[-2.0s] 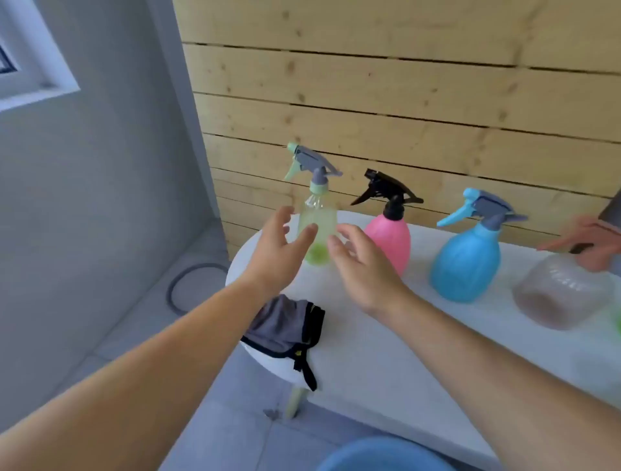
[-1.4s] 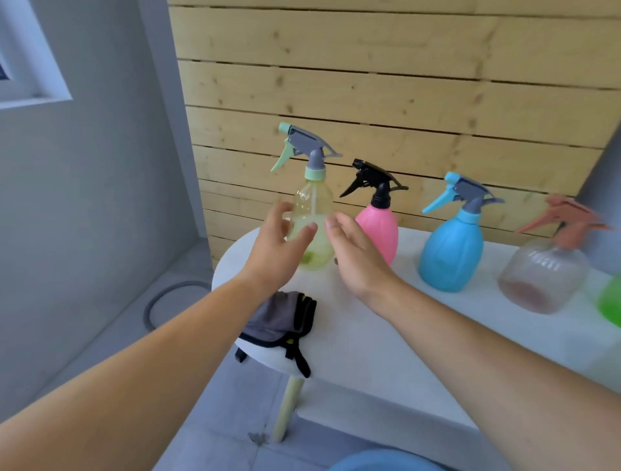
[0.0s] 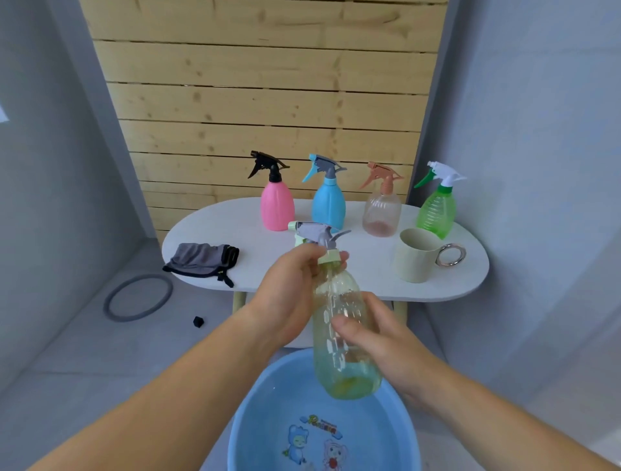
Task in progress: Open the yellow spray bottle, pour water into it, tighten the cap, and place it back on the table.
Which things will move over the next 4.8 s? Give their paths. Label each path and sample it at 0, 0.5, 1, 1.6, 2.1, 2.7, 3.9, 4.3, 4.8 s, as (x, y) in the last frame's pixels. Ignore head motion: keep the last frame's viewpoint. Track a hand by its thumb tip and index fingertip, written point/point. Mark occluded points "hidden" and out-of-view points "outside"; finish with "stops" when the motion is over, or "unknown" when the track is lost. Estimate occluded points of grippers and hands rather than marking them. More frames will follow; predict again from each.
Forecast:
translucent yellow bottle: (343, 335) (347, 330) (361, 346) (371, 315) (370, 303) (355, 297) (338, 365) (311, 402) (304, 435)
gray and pale green spray head: (316, 236) (311, 239) (262, 213) (328, 250) stops
cream mug with metal ring handle: (417, 255) (417, 255) (417, 255) (417, 255) (417, 255) (417, 255) (377, 307) (350, 398) (344, 423)
left hand: (330, 252)/(340, 251) (326, 258)/(338, 255) (287, 220)/(287, 217) (324, 253)/(318, 252) (325, 253)/(322, 233) (360, 282)/(361, 269) (354, 356)/(338, 325) (332, 399)/(318, 368) (320, 441)/(308, 406)
right hand: (333, 321)/(332, 304) (325, 322)/(341, 296) (342, 357)/(352, 315) (356, 326)/(366, 292) (356, 309)/(369, 277) (349, 313)/(354, 272) (420, 302)/(418, 309) (369, 399)/(366, 403) (359, 423)/(365, 442)

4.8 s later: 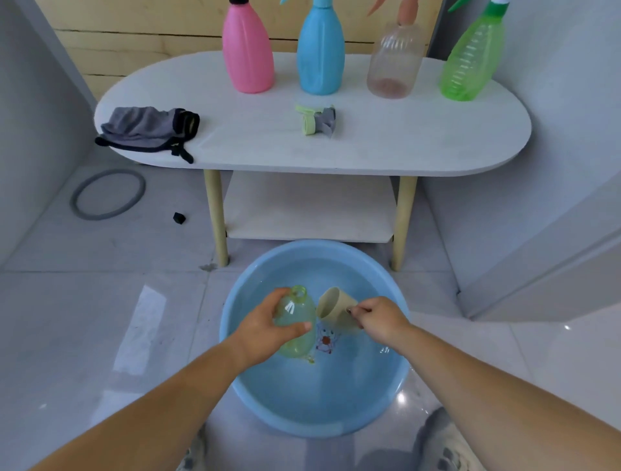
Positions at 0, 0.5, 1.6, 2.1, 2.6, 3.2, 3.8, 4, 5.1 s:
translucent yellow bottle: (295, 322) (296, 326) (262, 273) (283, 269) (281, 267) (279, 268) stops
cream mug with metal ring handle: (338, 309) (340, 313) (340, 197) (339, 171) (335, 164) (337, 160) (339, 156) (339, 155) (338, 150)
left hand: (312, 327)/(299, 295) (312, 332)/(295, 300) (288, 272)/(254, 251) (310, 262)/(286, 236) (308, 261)/(283, 234) (306, 263)/(281, 234) stops
right hand: (354, 308)/(360, 325) (354, 313)/(359, 329) (415, 194)/(401, 219) (424, 174)/(406, 195) (419, 166)/(401, 181) (414, 168)/(399, 188) (413, 168)/(400, 186) (413, 168)/(397, 182) (411, 179)/(389, 173)

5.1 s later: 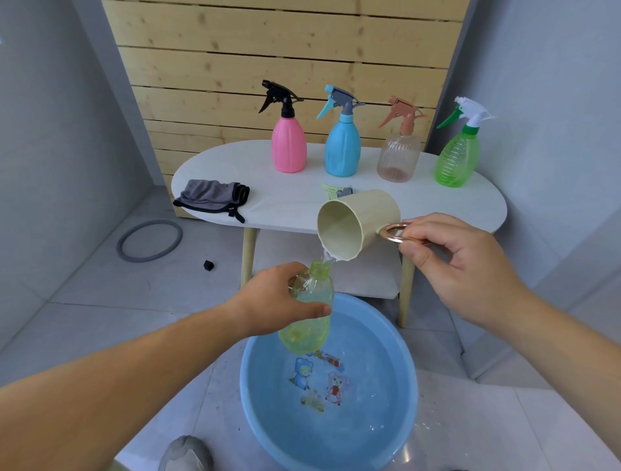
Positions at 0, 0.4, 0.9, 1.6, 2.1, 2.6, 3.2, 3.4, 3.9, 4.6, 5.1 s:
translucent yellow bottle: (308, 309) (308, 311) (309, 311) (308, 302) (312, 300) (314, 318) (301, 332) (302, 333) (300, 307) (308, 279) (316, 290)
cream mug with metal ring handle: (357, 223) (355, 221) (349, 221) (351, 220) (351, 300) (348, 334) (347, 355) (346, 352) (348, 315) (375, 214) (371, 207)
left hand: (329, 305)/(310, 283) (330, 308)/(312, 280) (330, 308)/(312, 279) (334, 295)/(319, 271) (326, 290)/(313, 266) (325, 317)/(320, 297) (312, 344)/(306, 315) (315, 349)/(306, 320) (316, 317)/(308, 288) (327, 295)/(323, 261) (336, 305)/(325, 268)
right hand: (405, 246)/(391, 241) (403, 246)/(391, 243) (393, 253)/(385, 248) (394, 242)/(386, 250) (379, 300)/(372, 308) (363, 335)/(363, 347) (360, 352)/(361, 369) (360, 351)/(358, 365) (373, 315)/(370, 326) (438, 223)/(425, 242) (438, 216)/(418, 230)

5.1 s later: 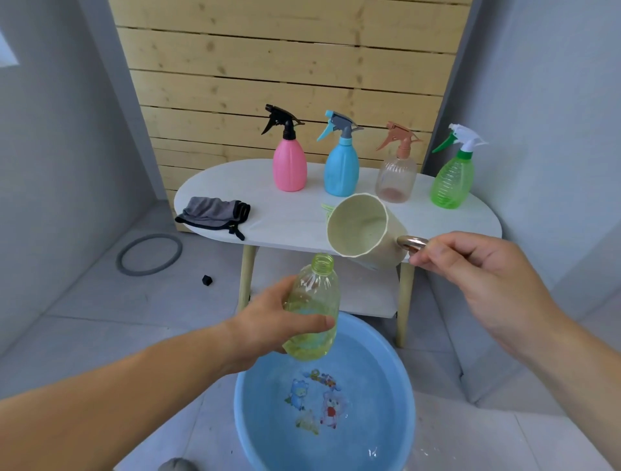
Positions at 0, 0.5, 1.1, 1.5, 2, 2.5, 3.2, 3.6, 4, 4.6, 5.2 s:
translucent yellow bottle: (312, 310) (312, 312) (311, 314) (312, 316) (311, 316) (311, 317) (311, 317) (312, 318) (311, 318) (305, 316) (319, 360)
cream mug with metal ring handle: (367, 231) (361, 231) (362, 228) (363, 228) (362, 228) (363, 225) (361, 221) (359, 217) (351, 216) (352, 307) (355, 376)
left hand: (332, 325)/(323, 288) (330, 327)/(321, 290) (331, 329)/(321, 293) (330, 329)/(322, 294) (330, 330)/(321, 294) (331, 330)/(321, 292) (331, 330)/(321, 294) (332, 330)/(321, 293) (330, 331)/(322, 294) (324, 331)/(318, 299) (337, 374)/(327, 347)
right hand: (430, 242)/(412, 253) (418, 249)/(403, 258) (419, 250)/(404, 257) (416, 250)/(402, 255) (419, 250)/(402, 253) (413, 255)/(400, 254) (413, 255)/(398, 253) (408, 260)/(399, 259) (398, 267)/(394, 264) (388, 302)/(384, 318) (366, 373)/(368, 390)

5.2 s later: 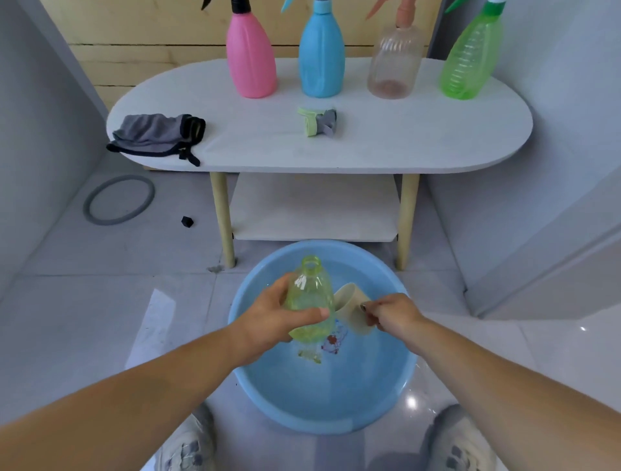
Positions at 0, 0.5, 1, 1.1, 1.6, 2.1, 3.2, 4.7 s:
translucent yellow bottle: (310, 300) (307, 301) (301, 295) (298, 292) (271, 248) (266, 231) (273, 241) (279, 245)
cream mug with metal ring handle: (353, 308) (353, 314) (343, 313) (339, 306) (334, 234) (345, 136) (319, 103) (327, 96)
left hand: (330, 313)/(318, 284) (323, 315)/(313, 287) (317, 308)/(307, 279) (315, 305)/(305, 276) (296, 266)/(286, 221) (291, 252)/(284, 205) (299, 259)/(288, 213) (305, 256)/(293, 214)
right hand: (365, 304)/(368, 320) (366, 310)/(368, 328) (353, 306)/(356, 325) (351, 303)/(355, 320) (379, 233)/(370, 249) (438, 129)/(418, 163) (418, 122)/(401, 149) (419, 126)/(398, 146)

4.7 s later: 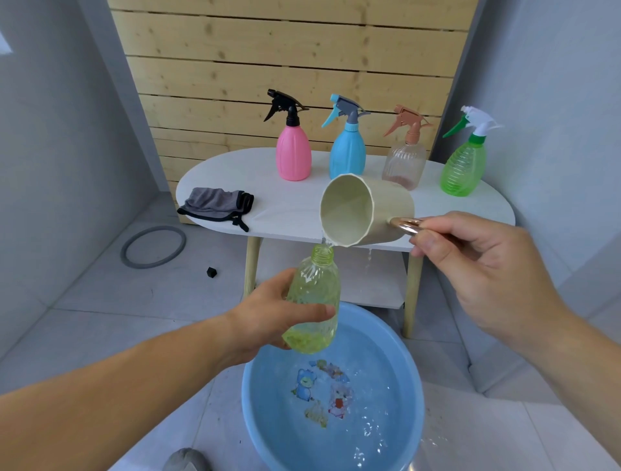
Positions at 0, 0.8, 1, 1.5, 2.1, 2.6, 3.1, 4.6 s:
translucent yellow bottle: (313, 301) (313, 302) (314, 302) (314, 302) (314, 302) (314, 302) (308, 301) (328, 286)
cream mug with metal ring handle: (366, 211) (367, 212) (367, 212) (364, 215) (363, 216) (361, 219) (367, 294) (426, 214)
left hand: (335, 312)/(325, 277) (335, 315)/(324, 280) (335, 315)/(324, 279) (335, 315)/(324, 280) (335, 314)/(325, 278) (337, 311)/(325, 278) (329, 310)/(321, 280) (348, 292)/(339, 265)
right hand: (422, 236)/(409, 245) (418, 241)/(406, 245) (417, 242)/(403, 245) (412, 245)/(399, 247) (409, 249)/(394, 246) (409, 243)/(400, 251) (387, 297)/(384, 305) (484, 205)/(485, 213)

